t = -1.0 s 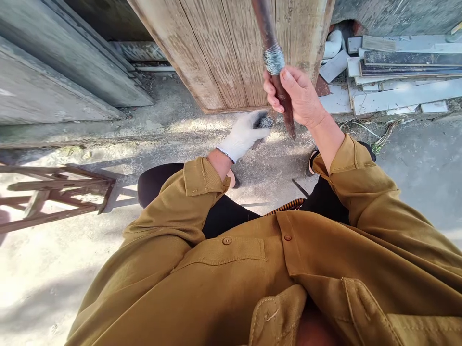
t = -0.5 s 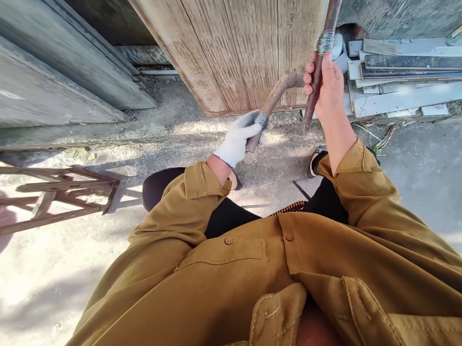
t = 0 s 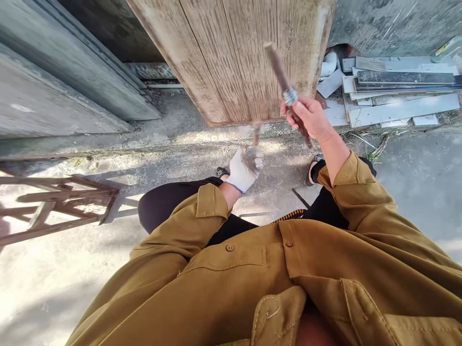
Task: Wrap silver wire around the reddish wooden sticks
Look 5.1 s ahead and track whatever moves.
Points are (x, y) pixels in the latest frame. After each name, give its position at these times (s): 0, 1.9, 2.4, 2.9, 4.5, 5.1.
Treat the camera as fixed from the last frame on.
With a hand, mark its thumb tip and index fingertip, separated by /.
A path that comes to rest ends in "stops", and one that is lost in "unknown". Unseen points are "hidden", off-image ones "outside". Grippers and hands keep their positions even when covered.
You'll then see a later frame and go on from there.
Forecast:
straight reddish stick with silver wire coil: (289, 96) (283, 100) (270, 134) (251, 121) (301, 63) (341, 63)
bent brown stick with silver wire coil: (255, 147) (273, 138) (258, 147) hidden (279, 128) (266, 100)
left hand: (240, 144)/(253, 144) (260, 149)/(261, 144) (269, 137)/(265, 130) unknown
right hand: (286, 99)/(283, 111) (286, 103)/(276, 114) (271, 143)/(269, 146) (247, 123)/(255, 131) (297, 65)/(295, 76) (334, 64)/(329, 72)

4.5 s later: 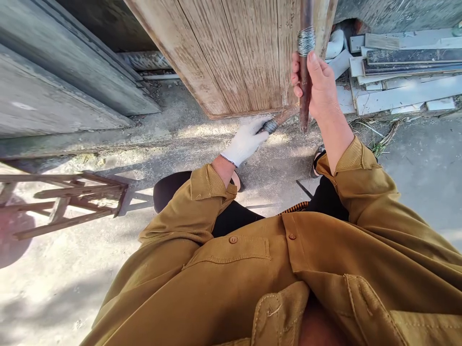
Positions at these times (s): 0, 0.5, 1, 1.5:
straight reddish stick with silver wire coil: (306, 42) (351, 41) (320, 70) (264, 113)
bent brown stick with silver wire coil: (282, 118) (267, 87) (271, 158) (276, 133)
left hand: (269, 135)/(274, 121) (246, 111)/(259, 121) (249, 154)/(241, 146) (277, 136)/(273, 129)
right hand: (301, 44)/(299, 59) (342, 42)/(336, 53) (320, 70)/(312, 84) (258, 114)/(270, 122)

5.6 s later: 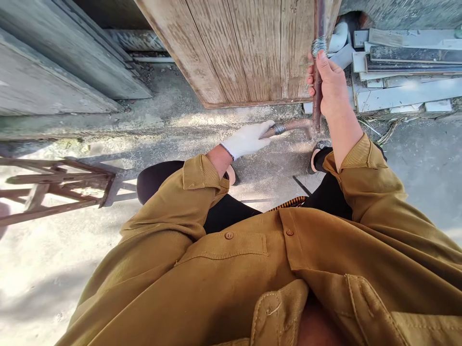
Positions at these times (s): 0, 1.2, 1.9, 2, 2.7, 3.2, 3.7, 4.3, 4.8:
straight reddish stick with silver wire coil: (319, 47) (301, 65) (290, 142) (286, 146) (296, 65) (310, 53) (329, 63) (267, 90) (286, 106)
bent brown stick with silver wire coil: hidden (261, 148) (253, 147) (246, 147) (285, 134) (284, 125) (276, 122) (278, 121) (265, 148)
right hand: (300, 61)/(288, 68) (306, 59)/(302, 80) (281, 138)/(293, 137) (275, 141)/(288, 140) (294, 62)/(285, 86) (310, 41)/(296, 72) (331, 58)/(320, 67) (264, 90)/(270, 107) (286, 112)/(297, 117)

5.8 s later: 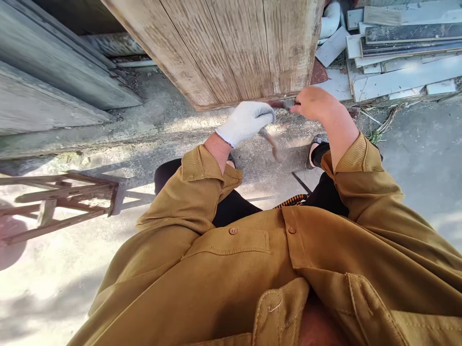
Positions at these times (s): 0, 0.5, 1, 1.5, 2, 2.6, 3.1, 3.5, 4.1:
straight reddish stick with silver wire coil: (289, 104) (271, 104) (288, 74) (326, 34) (296, 67) (290, 66) (287, 131) (270, 98) (312, 39)
bent brown stick with silver wire coil: (268, 136) (269, 136) (287, 126) (280, 115) (280, 116) (262, 151) (265, 145) (275, 135) (285, 124)
left hand: (269, 119)/(273, 124) (270, 124)/(272, 124) (274, 141)/(271, 135) (275, 132)/(269, 129) (250, 99)/(245, 78) (287, 133)/(283, 138) (267, 132)/(268, 136) unknown
right hand: (287, 113)/(295, 115) (263, 110)/(278, 117) (277, 80)/(280, 93) (323, 39)/(312, 50) (290, 72)/(287, 89) (284, 53)/(288, 85) (282, 132)/(297, 128) (262, 107)/(280, 114) (321, 19)/(302, 62)

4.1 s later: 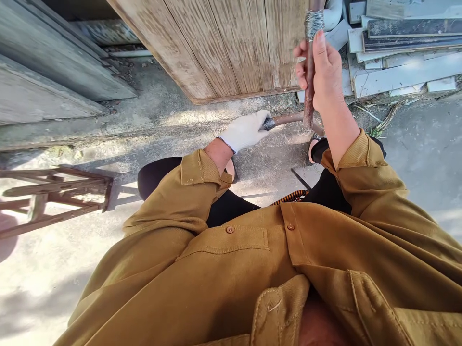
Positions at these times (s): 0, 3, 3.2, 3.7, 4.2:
straight reddish stick with silver wire coil: (314, 27) hidden (283, 142) (278, 123) (283, 123)
bent brown stick with silver wire coil: (284, 119) (255, 144) (257, 142) (254, 143) (275, 143)
left hand: (266, 133)/(268, 119) (268, 127)/(266, 132) (264, 126)/(263, 130) (268, 121)/(263, 124) (273, 132)/(270, 136)

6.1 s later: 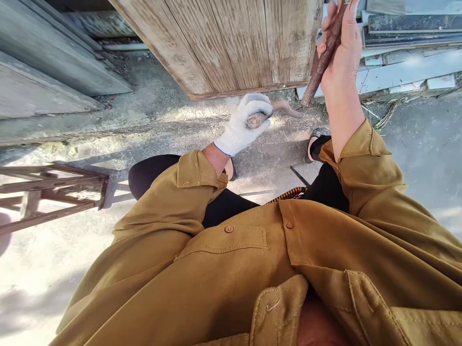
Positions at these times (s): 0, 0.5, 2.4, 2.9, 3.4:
straight reddish stick with silver wire coil: (339, 19) (354, 30) (280, 136) (278, 94) (273, 98)
bent brown stick with silver wire coil: (274, 107) (266, 95) (260, 135) (265, 132) (276, 120)
left hand: (269, 122)/(272, 111) (242, 99)/(254, 91) (264, 124)/(263, 127) (265, 127)/(264, 129) (258, 142)/(262, 129)
right hand: (351, 9)/(337, 2) (332, 31)/(334, 45) (271, 132)/(281, 127) (269, 101)/(282, 100) (276, 106)/(281, 112)

